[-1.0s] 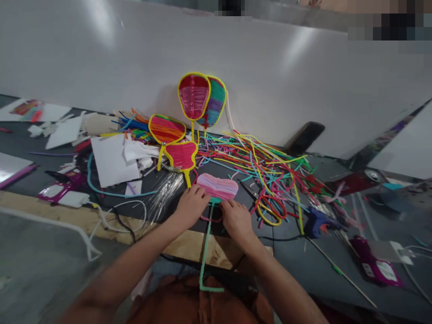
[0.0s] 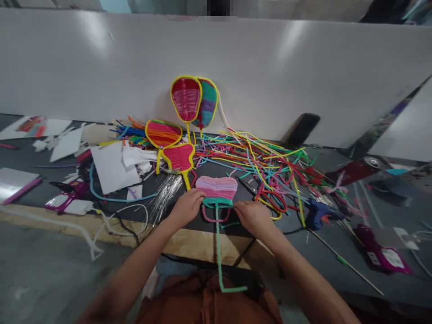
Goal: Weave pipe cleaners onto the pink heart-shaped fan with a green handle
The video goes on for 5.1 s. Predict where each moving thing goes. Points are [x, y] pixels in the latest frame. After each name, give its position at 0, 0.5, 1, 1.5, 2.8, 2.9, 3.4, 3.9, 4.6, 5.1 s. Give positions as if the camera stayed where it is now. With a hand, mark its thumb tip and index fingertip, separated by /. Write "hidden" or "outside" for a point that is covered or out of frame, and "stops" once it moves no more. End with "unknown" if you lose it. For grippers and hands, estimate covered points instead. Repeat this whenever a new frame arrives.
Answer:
pink heart-shaped fan with green handle: [217, 193] [215, 191] [216, 190] [216, 189] [215, 187] [215, 186] [215, 184] [213, 182] [216, 184] [222, 167]
teal pipe cleaner: [217, 205] [213, 202] [214, 202] [218, 200] [221, 195] [221, 196] [221, 185] [226, 188] [223, 194] [225, 183]
left hand: [201, 198]/[206, 198] [192, 190]/[191, 186] [201, 201]/[203, 203] [211, 198]/[214, 201] [205, 201]/[211, 203] [205, 201]/[212, 203] [211, 196]/[215, 193] [221, 195]/[220, 197] [207, 183]/[205, 189] unknown
right hand: [236, 209]/[236, 211] [230, 204]/[231, 202] [232, 205]/[230, 201] [237, 208]/[233, 201] [224, 198]/[220, 201] [224, 198]/[219, 200] [219, 197]/[216, 197] [220, 195]/[221, 193] [228, 195]/[229, 197] [235, 189]/[238, 193]

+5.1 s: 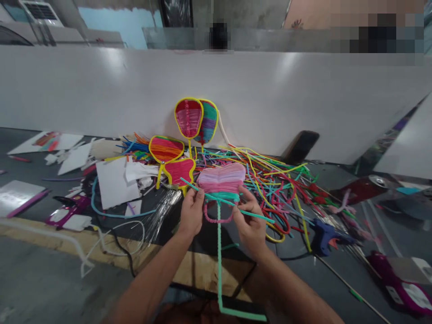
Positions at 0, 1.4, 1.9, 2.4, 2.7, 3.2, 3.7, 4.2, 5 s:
pink heart-shaped fan with green handle: [221, 184] [221, 184] [226, 182] [224, 184] [220, 186] [219, 185] [224, 187] [221, 186] [234, 188]
teal pipe cleaner: [224, 202] [219, 199] [224, 198] [222, 201] [222, 201] [215, 198] [213, 197] [210, 197] [215, 198]
right hand: [234, 208]/[237, 213] [239, 201]/[242, 203] [242, 201]/[246, 203] [239, 202]/[243, 206] [236, 204]/[240, 207] [237, 205]/[241, 209] [237, 205]/[235, 202] [233, 207]/[235, 200] [234, 206]/[233, 199]

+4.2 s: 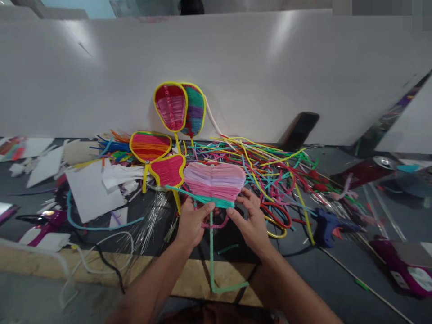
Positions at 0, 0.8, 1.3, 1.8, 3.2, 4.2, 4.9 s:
pink heart-shaped fan with green handle: [213, 186] [228, 187] [228, 185] [220, 181] [232, 189] [218, 185] [215, 190]
teal pipe cleaner: [201, 201] [207, 200] [207, 202] [205, 199] [216, 204] [205, 203] [202, 209]
left hand: [215, 201]/[206, 193] [203, 195]/[200, 193] [204, 196]/[199, 198] [204, 196]/[197, 197] [229, 208]/[218, 194] [221, 211]/[220, 202] [218, 208]/[215, 204]
right hand: [228, 210]/[231, 201] [230, 208]/[228, 199] [233, 207]/[234, 201] [243, 199]/[249, 186] [232, 215]/[230, 214] [232, 205]/[230, 205] [229, 206]/[228, 209]

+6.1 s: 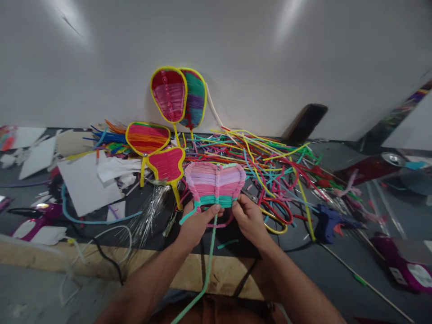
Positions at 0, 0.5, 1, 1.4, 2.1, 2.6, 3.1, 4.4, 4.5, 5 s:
right hand: [232, 201]/[229, 205] [233, 198]/[230, 204] [232, 198]/[231, 206] [227, 206]/[231, 212] [229, 204]/[224, 206] [230, 200]/[231, 207] [234, 197]/[232, 204] [231, 204]/[229, 205] [231, 203]/[229, 205] [225, 206]/[225, 208]

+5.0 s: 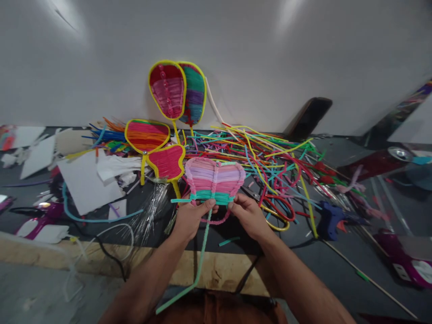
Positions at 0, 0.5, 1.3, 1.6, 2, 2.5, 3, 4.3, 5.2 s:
pink heart-shaped fan with green handle: [214, 183] [219, 183] [221, 184] [219, 183] [213, 182] [218, 183] [219, 183] [223, 186] [231, 186]
teal pipe cleaner: [202, 200] [205, 201] [207, 202] [206, 201] [201, 200] [203, 199] [204, 200] [208, 201] [221, 205]

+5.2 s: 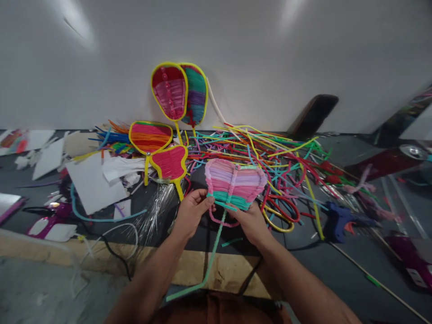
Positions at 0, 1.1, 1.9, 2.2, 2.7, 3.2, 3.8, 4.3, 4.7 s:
pink heart-shaped fan with green handle: [233, 186] [231, 186] [231, 186] [233, 185] [225, 185] [223, 184] stops
teal pipe cleaner: [223, 205] [221, 202] [221, 204] [223, 204] [219, 202] [215, 201] stops

